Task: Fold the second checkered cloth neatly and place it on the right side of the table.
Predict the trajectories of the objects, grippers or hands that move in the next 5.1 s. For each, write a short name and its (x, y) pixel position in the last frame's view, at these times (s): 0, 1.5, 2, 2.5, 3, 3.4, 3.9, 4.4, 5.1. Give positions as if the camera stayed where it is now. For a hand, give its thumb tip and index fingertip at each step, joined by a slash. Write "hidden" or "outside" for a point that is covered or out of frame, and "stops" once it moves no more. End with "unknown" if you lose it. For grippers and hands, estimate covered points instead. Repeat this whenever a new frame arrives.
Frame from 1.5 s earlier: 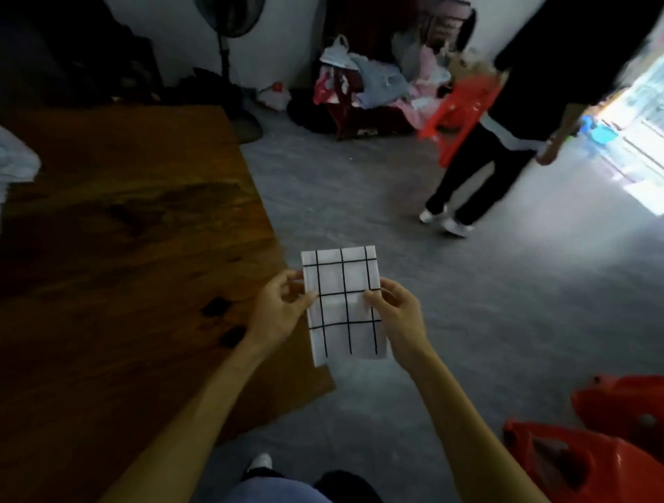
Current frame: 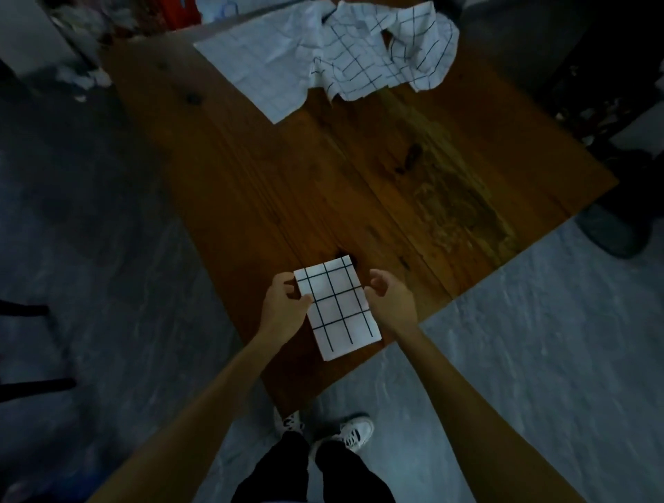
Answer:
white checkered cloth: (337, 308) (328, 282) stops
white checkered cloth: (265, 60) (265, 60) (265, 60) (265, 60) (265, 60) (265, 60) (265, 60) (265, 60) (271, 39)
left hand: (310, 297)/(294, 273) outside outside outside outside outside outside (181, 19)/(201, 32) (194, 8)/(196, 11)
right hand: (367, 287)/(372, 268) outside outside outside outside outside outside/(193, 5) (174, 1)/(187, 13) (194, 22)/(211, 27)

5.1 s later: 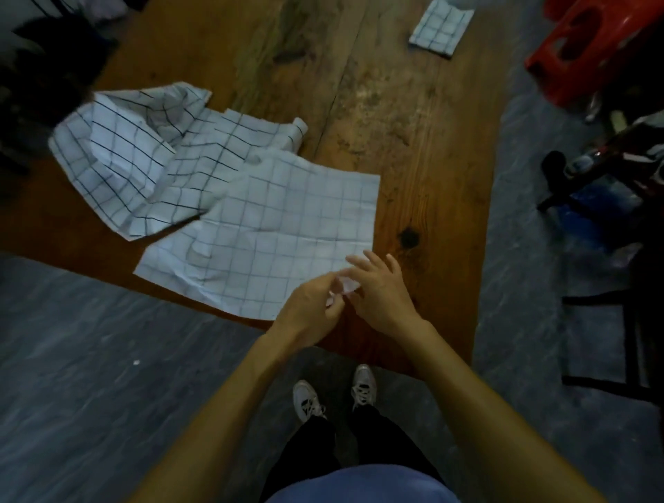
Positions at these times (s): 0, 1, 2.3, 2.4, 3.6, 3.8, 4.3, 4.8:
white checkered cloth: (272, 236) (282, 198) (417, 41) (423, 35) (367, 256) (368, 251) (370, 253) (371, 236)
left hand: (339, 293)/(341, 289) (238, 123)/(245, 115) outside outside (291, 207)/(289, 204) (321, 180)/(318, 176) (332, 168)/(331, 155) (341, 231)/(341, 222)
right hand: (349, 289)/(337, 268) (390, 153)/(392, 160) outside outside (436, 269)/(443, 270) (442, 235)/(447, 241) (431, 204)/(435, 208) (405, 231)/(411, 227)

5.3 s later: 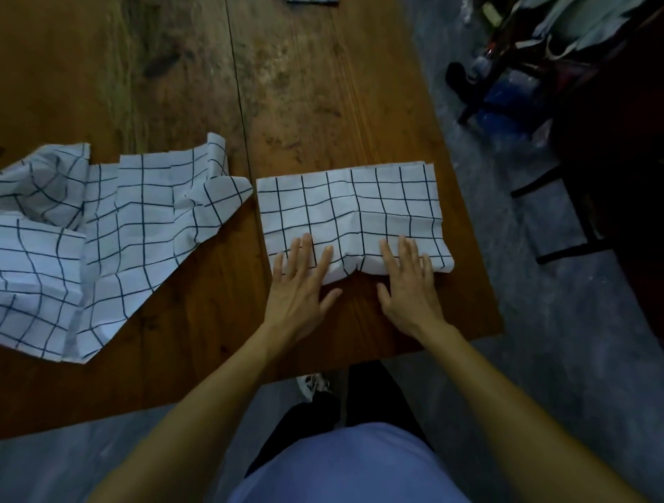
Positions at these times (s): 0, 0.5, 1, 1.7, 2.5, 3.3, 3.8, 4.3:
left hand: (339, 288)/(327, 242) (317, 271)/(343, 224) (326, 288)/(334, 235) (350, 258)/(341, 225) (358, 259)/(343, 227) (328, 246)/(311, 216) (324, 231)/(308, 202) (340, 245)/(323, 216)
right hand: (378, 281)/(387, 238) (396, 264)/(381, 220) (405, 276)/(384, 226) (360, 258)/(367, 222) (387, 250)/(395, 219) (366, 247)/(369, 220) (324, 221)/(319, 201) (350, 218)/(350, 191)

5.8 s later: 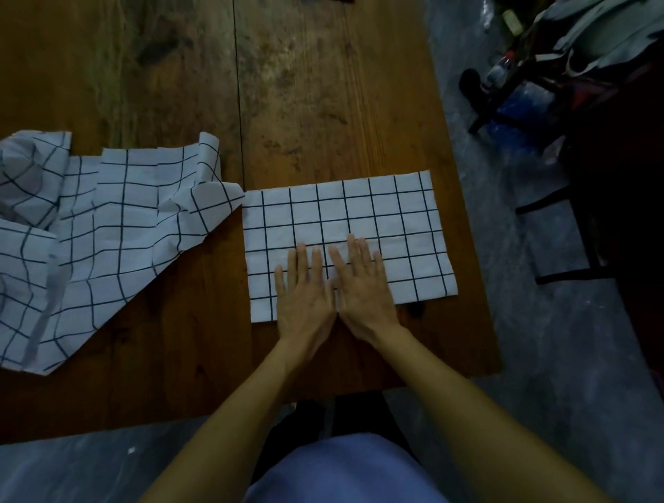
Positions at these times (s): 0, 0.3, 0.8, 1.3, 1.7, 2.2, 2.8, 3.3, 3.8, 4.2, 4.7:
white checkered cloth: (347, 246) (345, 247) (346, 247) (345, 250) (348, 244) (356, 250) (361, 306) (428, 314) (477, 265) (464, 276) (431, 230)
left hand: (331, 279)/(312, 246) (310, 284)/(280, 249) (310, 291)/(282, 255) (356, 314)/(349, 302) (360, 298)/(352, 297) (362, 270)/(358, 265) (295, 211)/(271, 198) (316, 224)/(324, 241) (454, 193)/(453, 164) (439, 185)/(446, 180) (424, 179)/(420, 169)
right hand: (334, 280)/(338, 244) (408, 276)/(425, 245) (361, 284)/(373, 249) (386, 294)/(395, 260) (368, 312)/(368, 291) (383, 250)/(376, 235) (428, 251)/(422, 235) (520, 246)/(534, 230) (482, 203)/(473, 196) (526, 163)/(500, 214) (490, 147)/(478, 157)

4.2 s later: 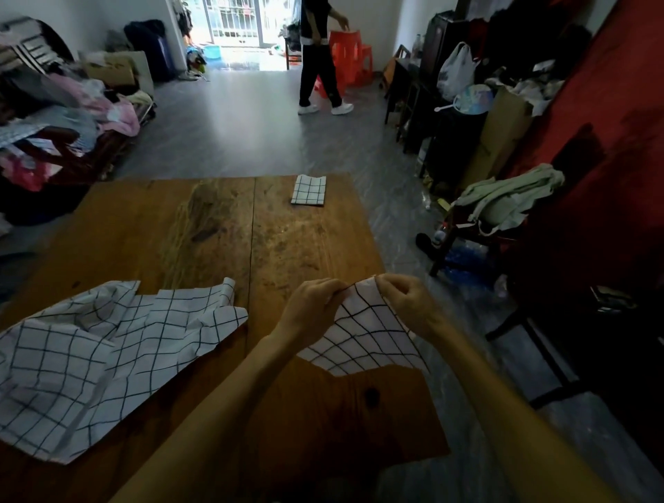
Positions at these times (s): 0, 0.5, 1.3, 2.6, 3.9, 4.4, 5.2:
white checkered cloth: (363, 334) (343, 311) (352, 288) (334, 286) (354, 292) (341, 303) (333, 294)
left hand: (344, 289)/(349, 287) (337, 286)/(336, 283) (297, 296)/(298, 301) (297, 255)/(302, 247) (317, 266)/(316, 266) (333, 268)/(335, 260) (312, 274)/(312, 275)
right hand: (373, 276)/(370, 299) (359, 271)/(357, 275) (375, 243)/(372, 245) (367, 254)/(367, 250) (388, 252)/(384, 255) (338, 265)/(339, 247) (350, 241)/(347, 246)

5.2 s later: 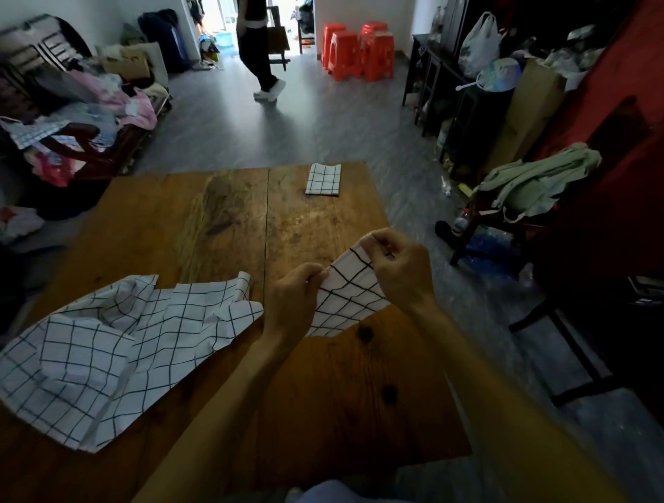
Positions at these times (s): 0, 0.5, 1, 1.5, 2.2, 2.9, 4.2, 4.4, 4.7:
white checkered cloth: (348, 292) (366, 286) (379, 287) (375, 309) (339, 294) (349, 293) (339, 302) stops
left hand: (325, 271)/(325, 272) (293, 293)/(293, 297) (367, 256)/(362, 243) (334, 277)/(329, 276) (303, 258)/(300, 259) (309, 266)/(309, 259) (315, 276)/(311, 264) (312, 299)/(311, 277) (313, 304)/(307, 287)
right hand: (365, 237)/(361, 242) (415, 219)/(408, 227) (374, 253)/(371, 253) (380, 249)/(378, 246) (385, 270)/(385, 276) (388, 264)/(387, 263) (367, 271)/(364, 270) stops

